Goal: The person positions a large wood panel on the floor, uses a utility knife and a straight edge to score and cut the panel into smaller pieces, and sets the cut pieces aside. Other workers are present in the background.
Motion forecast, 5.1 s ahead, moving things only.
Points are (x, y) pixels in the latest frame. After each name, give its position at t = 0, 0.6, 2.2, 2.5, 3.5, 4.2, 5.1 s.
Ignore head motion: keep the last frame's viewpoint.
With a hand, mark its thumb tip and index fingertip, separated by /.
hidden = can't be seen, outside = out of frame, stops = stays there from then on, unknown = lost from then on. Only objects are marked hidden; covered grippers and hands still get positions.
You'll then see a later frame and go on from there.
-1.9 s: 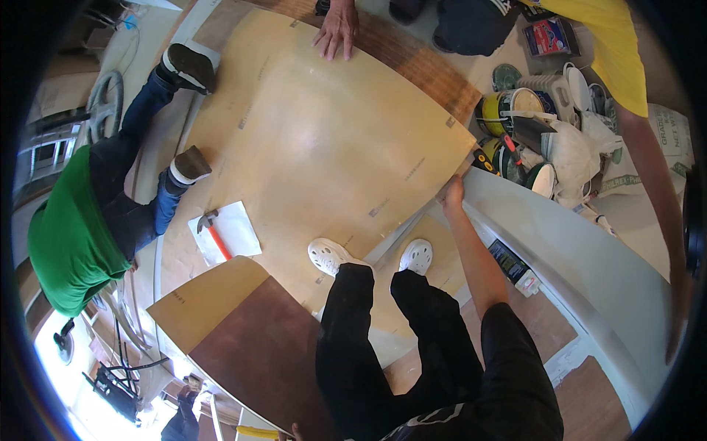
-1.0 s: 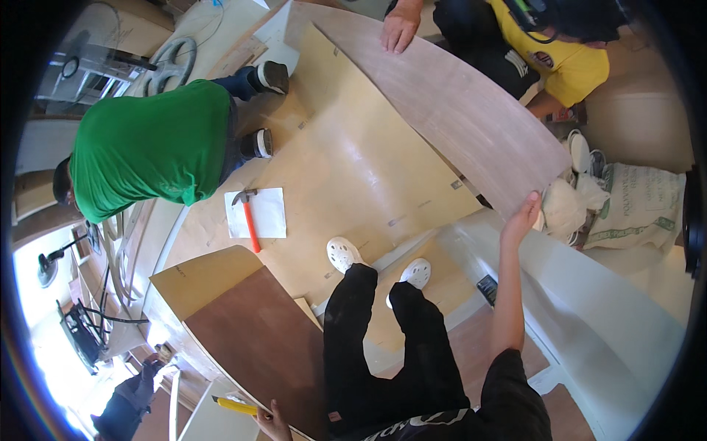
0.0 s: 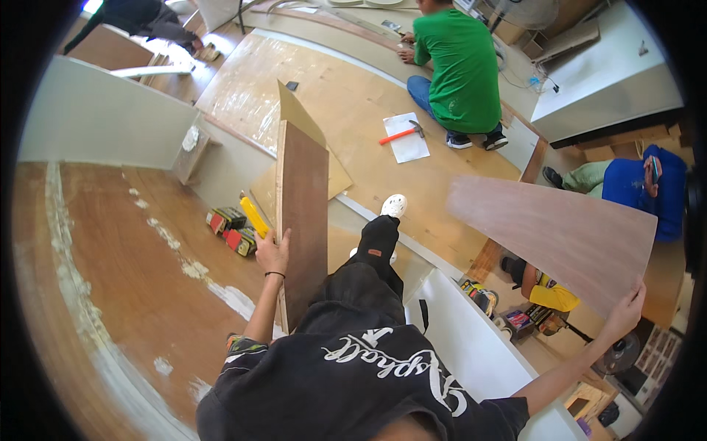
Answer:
long narrow plywood strip: (563, 234) (411, 135) (243, 103) (220, 105) (187, 54) (245, 88) (266, 108)
wide plywood panel with yellow laminate sheet: (303, 204) (232, 259) (189, 258) (161, 245) (134, 130) (153, 90) (183, 88)
yellow utility knife: (254, 216) (193, 273) (167, 276) (143, 266) (116, 139) (120, 96) (155, 86)
left hand: (288, 232)/(273, 235) (224, 271)/(217, 280) (187, 267)/(185, 276) (162, 258)/(161, 266) (128, 139)/(124, 145) (130, 105)/(128, 109) (161, 96)/(161, 95)
right hand: (639, 282)/(639, 280) (545, 108)/(553, 116) (225, 18)/(242, 10) (207, 23)/(227, 13) (208, 27)/(219, 29) (291, 92)/(297, 98) (313, 123)/(322, 132)

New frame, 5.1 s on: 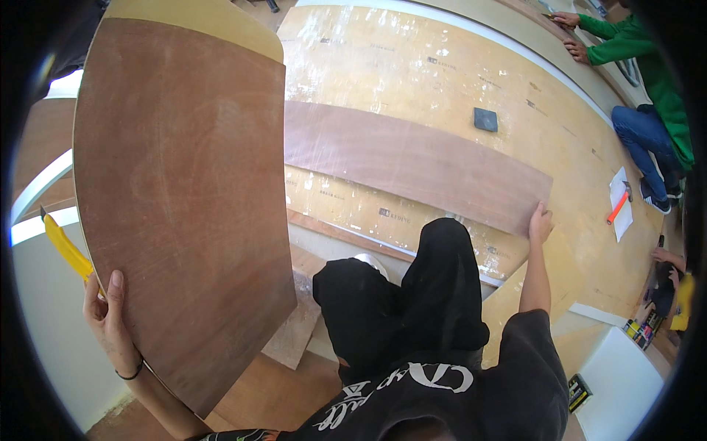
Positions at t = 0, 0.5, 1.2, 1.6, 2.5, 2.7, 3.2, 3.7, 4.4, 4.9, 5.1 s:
long narrow plywood strip: (409, 160) (412, 164) (449, 168) stops
wide plywood panel with yellow laminate sheet: (186, 187) (194, 199) (210, 171) (247, 150) (318, 145) (312, 136) (333, 132) (346, 128) (366, 117) stops
yellow utility knife: (69, 249) (68, 253) (68, 176) (129, 92) hidden hidden (257, 80) (266, 88) (437, 136) (487, 178) (506, 172)
small dark square scraper: (485, 119) (485, 119) (486, 111) (483, 97) stops
left hand: (114, 275)/(114, 260) (115, 275)/(112, 267) (121, 207)/(119, 200) (153, 123)/(156, 121) (258, 80)/(246, 86) (254, 63)/(247, 71) (270, 89)/(264, 98) (266, 101)/(260, 104) (426, 158)/(421, 138) (450, 189)/(452, 174) (420, 120)/(423, 106)
right hand: (541, 203)/(546, 213) (545, 238)/(539, 236) (473, 174)/(479, 167) (357, 115)/(364, 104) (386, 145)/(402, 140) (382, 126)/(398, 120) (383, 151)/(403, 146) (378, 159)/(388, 157) (493, 210)/(497, 209) (480, 192)/(483, 191) (501, 186)/(512, 184)

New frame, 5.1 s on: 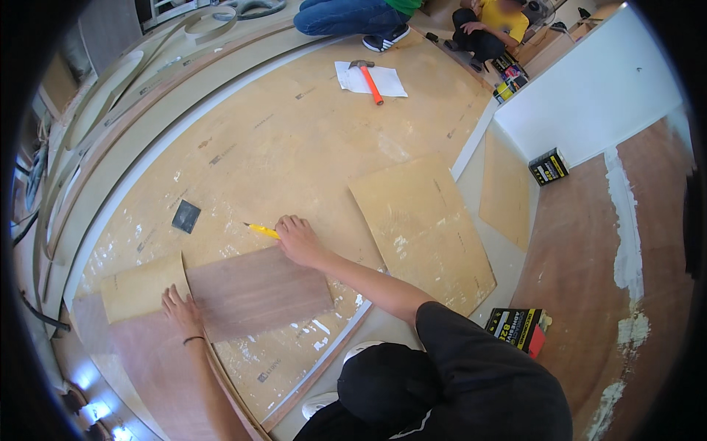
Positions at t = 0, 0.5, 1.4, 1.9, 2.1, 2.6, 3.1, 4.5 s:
long narrow plywood strip: (232, 295) (236, 297) (237, 296) (233, 297) (243, 301) (246, 307) (260, 304) (259, 310)
wide plywood panel with yellow laminate sheet: (160, 355) (160, 355) (160, 355) (160, 355) (160, 355) (176, 369) (182, 369) (189, 370)
yellow utility knife: (264, 230) (278, 232) (279, 246) (281, 242) (293, 236) (302, 231) (319, 229) (328, 251)
left hand: (186, 296)/(173, 287) (191, 305)/(180, 305) (244, 329)/(237, 332) (251, 327)/(238, 330) (261, 333)/(249, 335) (221, 313)/(201, 305) (232, 315)/(216, 309) (194, 326)/(185, 319)
right hand: (277, 242)/(279, 228) (288, 247)/(291, 236) (287, 266)/(284, 240) (291, 261)/(287, 240) (299, 256)/(305, 244) (296, 254)/(309, 247) (313, 253)/(325, 247) (327, 266)/(333, 256)

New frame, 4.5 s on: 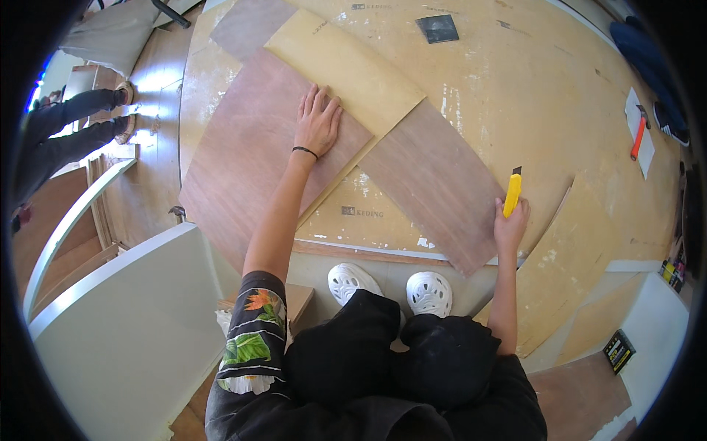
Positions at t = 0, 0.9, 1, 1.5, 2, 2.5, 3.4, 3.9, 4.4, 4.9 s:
long narrow plywood strip: (409, 160) (271, 37) stops
yellow utility knife: (513, 193) (441, 99) (441, 99) (442, 100) (451, 101) (453, 105) (380, 117) (317, 51) (306, 60) (300, 64)
left hand: (340, 111)/(338, 97) (302, 58)/(295, 36) (323, 47)/(329, 25) (316, 31)/(319, 21) (283, 88)/(266, 74) (287, 92)/(270, 76) stops
right hand: (499, 201)/(510, 200) (448, 113)/(458, 100) (448, 113)/(460, 100) (447, 113)/(460, 100) (455, 113)/(466, 103) (456, 110)/(467, 99) (373, 125)/(374, 118) (315, 59)/(324, 55) (301, 68)/(308, 63) (298, 65)/(302, 69)

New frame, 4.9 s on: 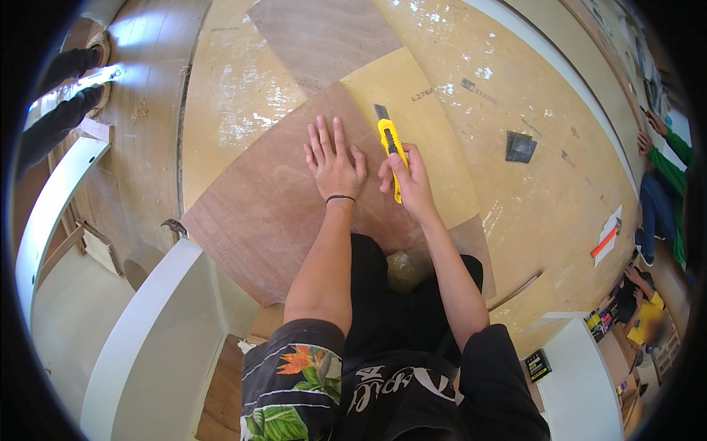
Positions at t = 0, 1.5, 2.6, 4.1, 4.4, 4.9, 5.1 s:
yellow utility knife: (391, 143) (351, 91) (347, 87) (376, 113) (385, 108) (356, 90) (349, 86)
right hand: (393, 152)/(388, 145) (353, 104)/(362, 101) (348, 103)/(358, 94) (381, 132)/(374, 125) (383, 126)/(379, 116) (349, 105)/(365, 98) (341, 99)/(358, 95)

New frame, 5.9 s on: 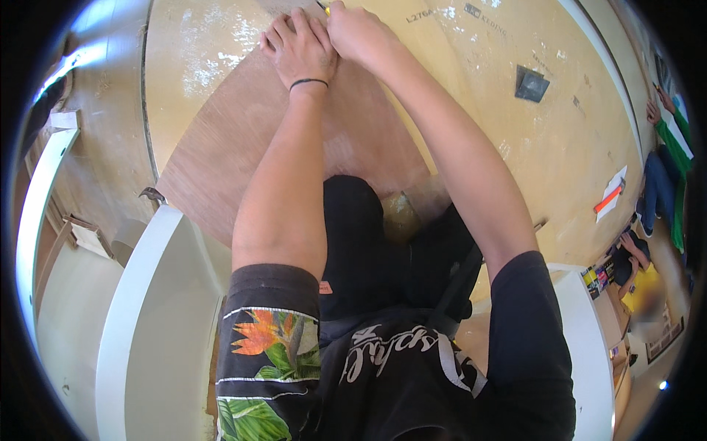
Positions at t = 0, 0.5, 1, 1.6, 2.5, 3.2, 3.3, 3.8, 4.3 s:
yellow utility knife: (327, 11) (331, 13) (346, 34) (375, 77) (426, 168) (438, 190) (438, 191) (399, 79) (328, 12)
right hand: (330, 23)/(341, 21) (328, 17)/(339, 20) (348, 45)/(357, 43) (377, 88)/(384, 86) (427, 178)/(433, 175) (440, 202)/(447, 200) (441, 202)/(447, 200) (397, 94)/(405, 87) (321, 23)/(340, 24)

